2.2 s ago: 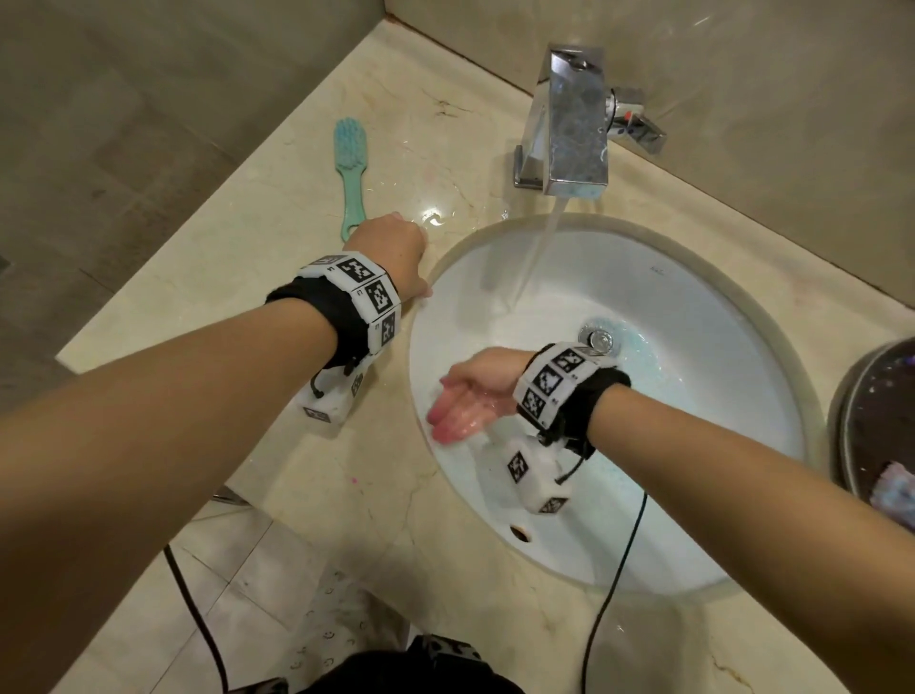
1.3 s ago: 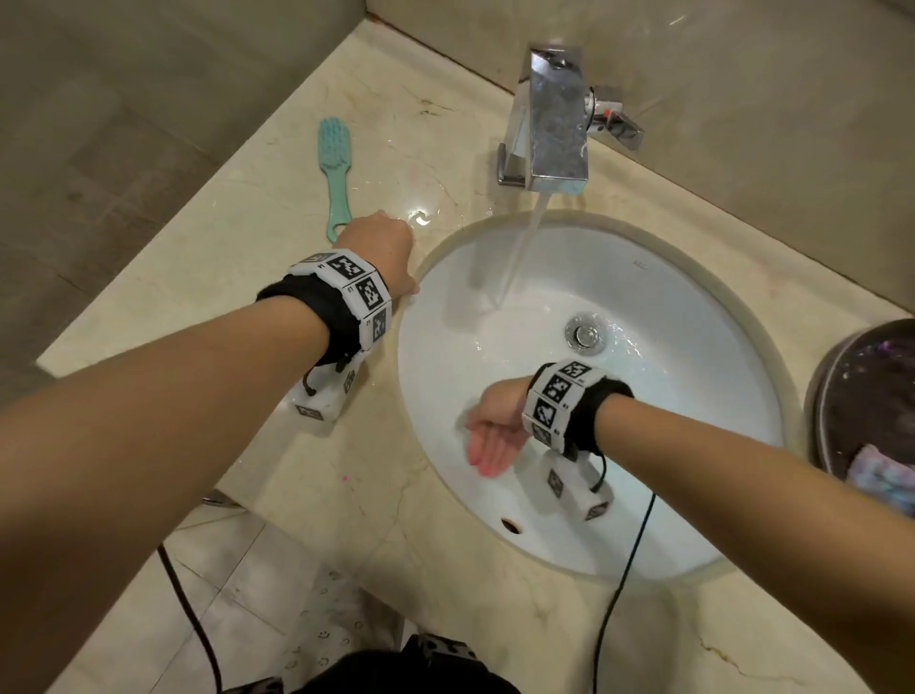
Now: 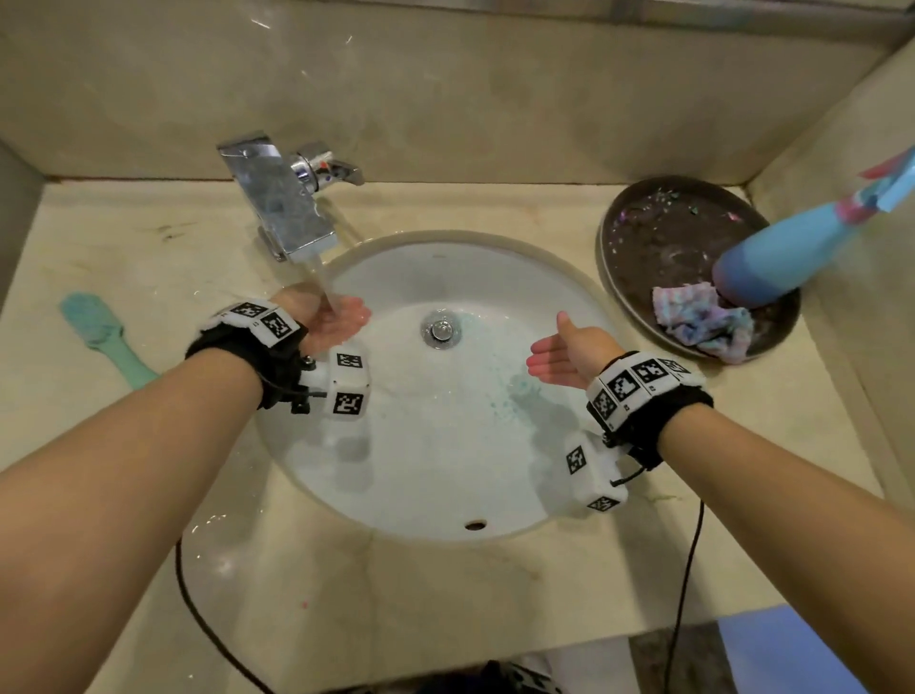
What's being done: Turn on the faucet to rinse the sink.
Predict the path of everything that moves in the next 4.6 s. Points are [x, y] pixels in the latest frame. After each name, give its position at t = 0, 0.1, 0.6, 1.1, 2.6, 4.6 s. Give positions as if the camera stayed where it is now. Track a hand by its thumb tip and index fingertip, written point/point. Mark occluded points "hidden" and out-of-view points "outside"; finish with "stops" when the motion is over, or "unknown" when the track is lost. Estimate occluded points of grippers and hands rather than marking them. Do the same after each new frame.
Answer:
left hand: [337, 298]/[363, 304] [334, 286]/[349, 285] [433, 436]/[423, 463] [325, 283]/[339, 292] [334, 301]/[348, 302] [336, 295]/[341, 292]
right hand: [557, 311]/[529, 352] [556, 314]/[528, 355] [539, 334]/[511, 376] [539, 352]/[511, 389] [576, 363]/[540, 399] [585, 344]/[550, 381]

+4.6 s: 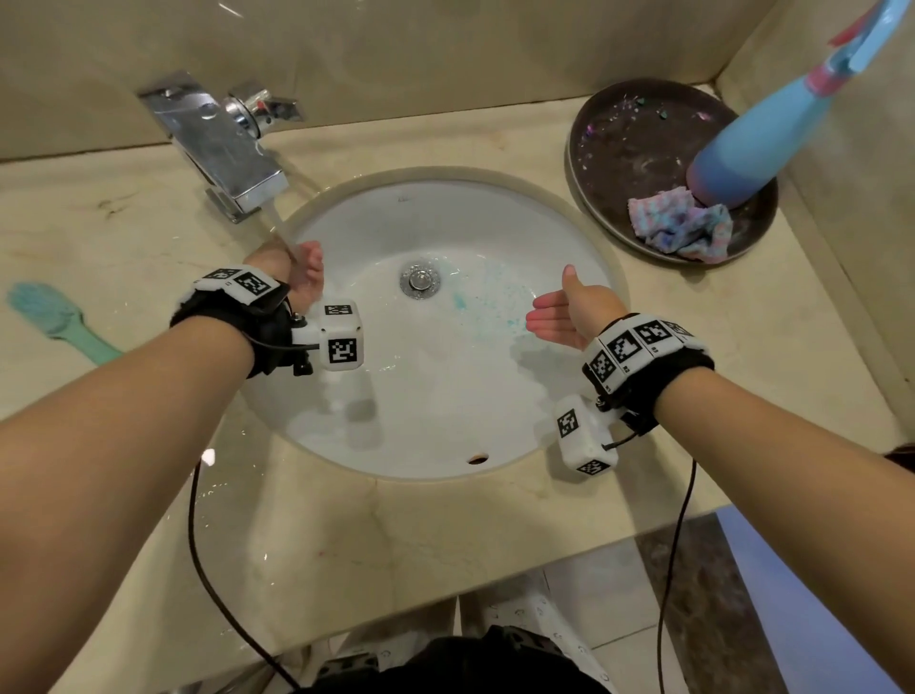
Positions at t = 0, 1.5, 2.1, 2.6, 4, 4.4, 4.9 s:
left hand: [302, 252]/[308, 250] [354, 251]/[372, 255] [364, 274]/[387, 293] [303, 260]/[304, 249] [301, 245]/[325, 236] [385, 196]/[425, 210] [332, 238]/[358, 254]
right hand: [564, 265]/[533, 307] [613, 245]/[566, 287] [630, 264]/[590, 303] [578, 247]/[537, 287] [593, 219]/[554, 264] stops

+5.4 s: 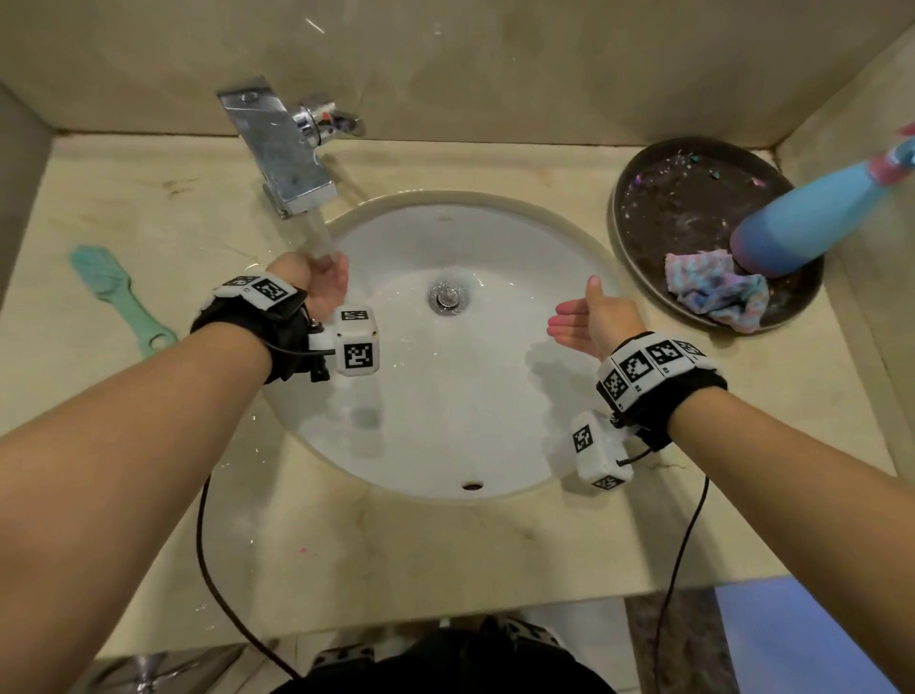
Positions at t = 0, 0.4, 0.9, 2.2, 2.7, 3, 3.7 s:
left hand: [316, 259]/[332, 255] [300, 253]/[304, 271] [217, 284]/[226, 279] [220, 318]/[237, 325] [282, 277]/[305, 294] [269, 262]/[293, 283] [193, 324]/[221, 337]
right hand: [589, 276]/[551, 313] [518, 268]/[486, 308] [363, 243]/[325, 271] [334, 246]/[312, 243] [446, 313]/[450, 333] [430, 272]/[414, 299] [333, 260]/[310, 272]

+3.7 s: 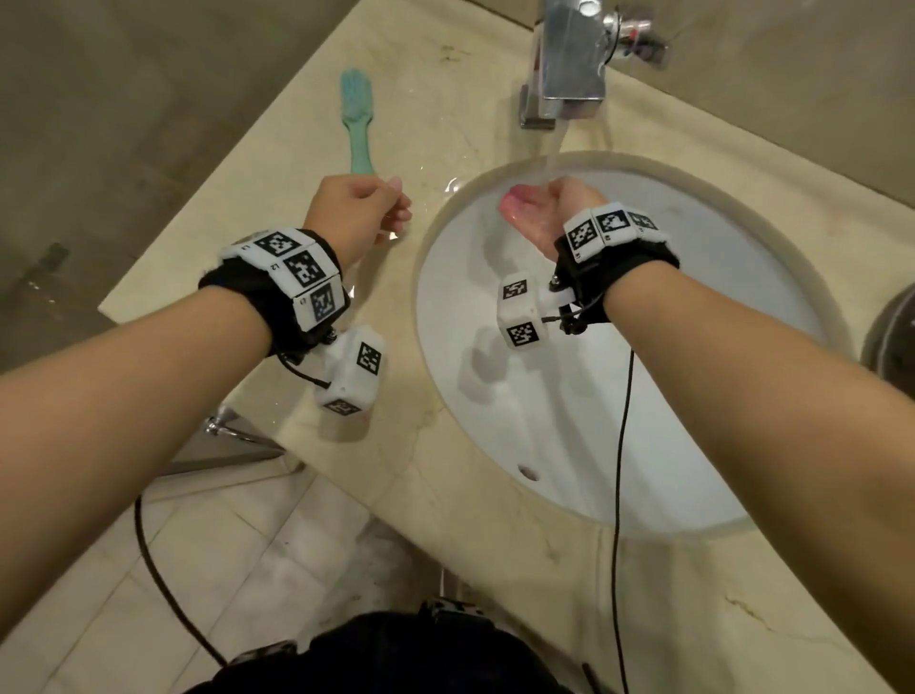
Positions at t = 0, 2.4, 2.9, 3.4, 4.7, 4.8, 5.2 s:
left hand: [397, 177]/[410, 202] [617, 267]/[622, 291] [542, 208]/[549, 208] [639, 332]/[630, 362] unknown
right hand: [540, 190]/[512, 191] [903, 452]/[807, 441] [848, 419]/[764, 416] [859, 416]/[779, 421] [879, 415]/[779, 418] [882, 417]/[781, 420] [890, 415]/[788, 420]

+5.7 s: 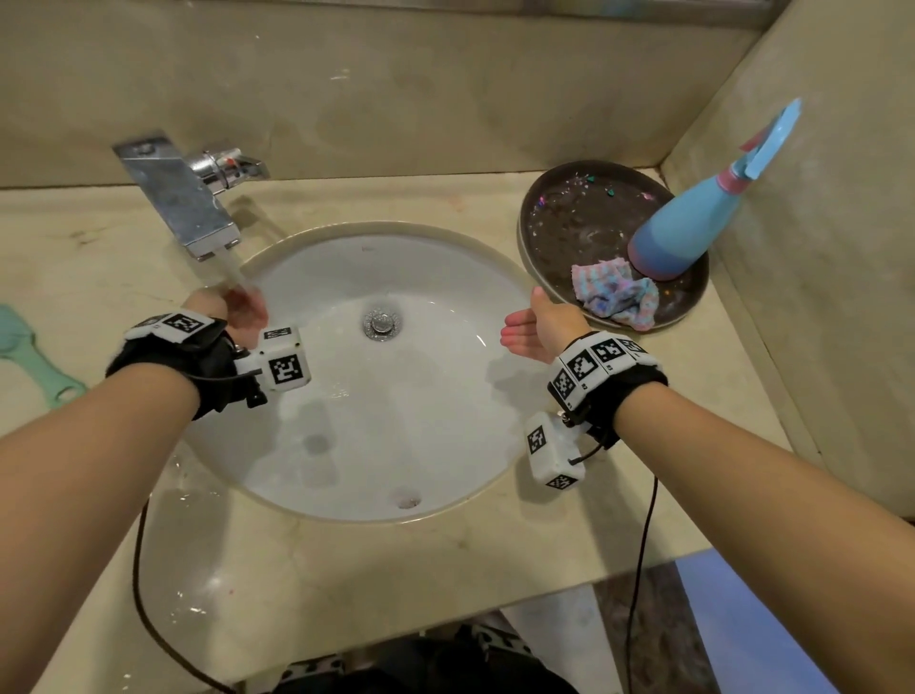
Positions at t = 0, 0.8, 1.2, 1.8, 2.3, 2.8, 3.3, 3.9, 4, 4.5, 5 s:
left hand: [249, 286]/[245, 289] [233, 277]/[264, 298] [230, 283]/[248, 304] [242, 270]/[252, 266] [359, 360]/[375, 378] [296, 343]/[305, 362] [259, 296]/[261, 288] [410, 438]/[403, 459] [389, 406]/[385, 429] [243, 293]/[262, 300] [361, 375]/[368, 385]
right hand: [531, 289]/[503, 327] [478, 276]/[453, 316] [474, 276]/[451, 317] [472, 282]/[448, 322] [480, 307]/[454, 346] [481, 326]/[454, 364] [462, 312]/[432, 349] [487, 335]/[457, 374] [492, 338]/[462, 376] [482, 324]/[451, 361] [484, 328]/[453, 366]

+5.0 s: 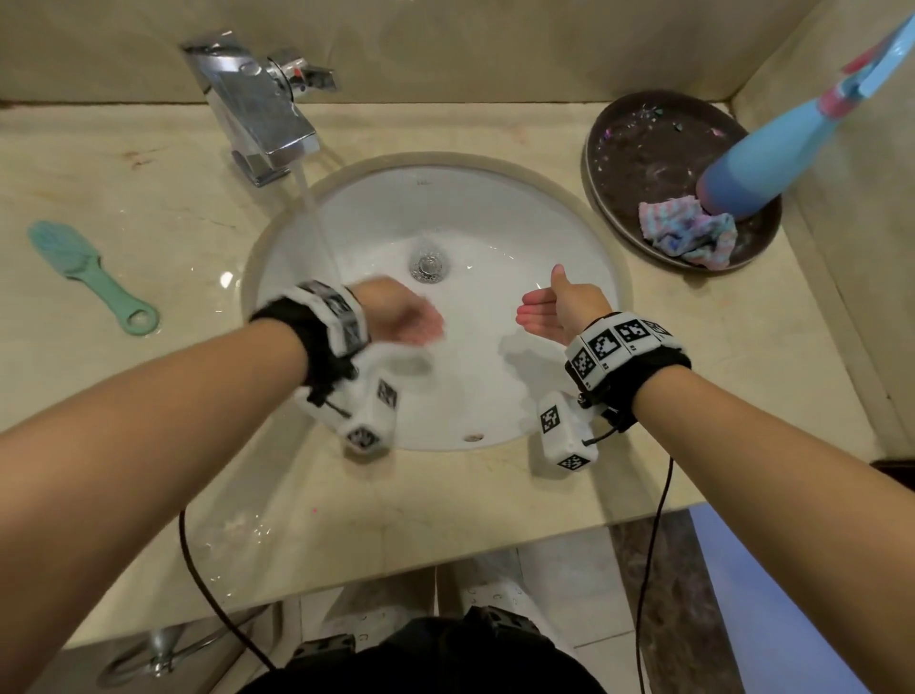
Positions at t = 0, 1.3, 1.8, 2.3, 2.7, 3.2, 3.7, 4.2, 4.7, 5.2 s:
left hand: [424, 310]/[435, 318] [379, 243]/[386, 241] [418, 303]/[420, 321] [309, 222]/[317, 229] [338, 231]/[347, 226] [339, 185]/[378, 206] [296, 206]/[312, 233] [252, 193]/[274, 213] [261, 199]/[287, 218] [284, 199]/[311, 227]
right hand: [555, 263]/[522, 301] [553, 255]/[520, 291] [562, 265]/[529, 301] [547, 253]/[512, 286] [550, 249]/[514, 282] [549, 241]/[515, 274] [428, 161]/[409, 179] [312, 95]/[304, 81] [342, 80]/[331, 91] [510, 197]/[494, 217]

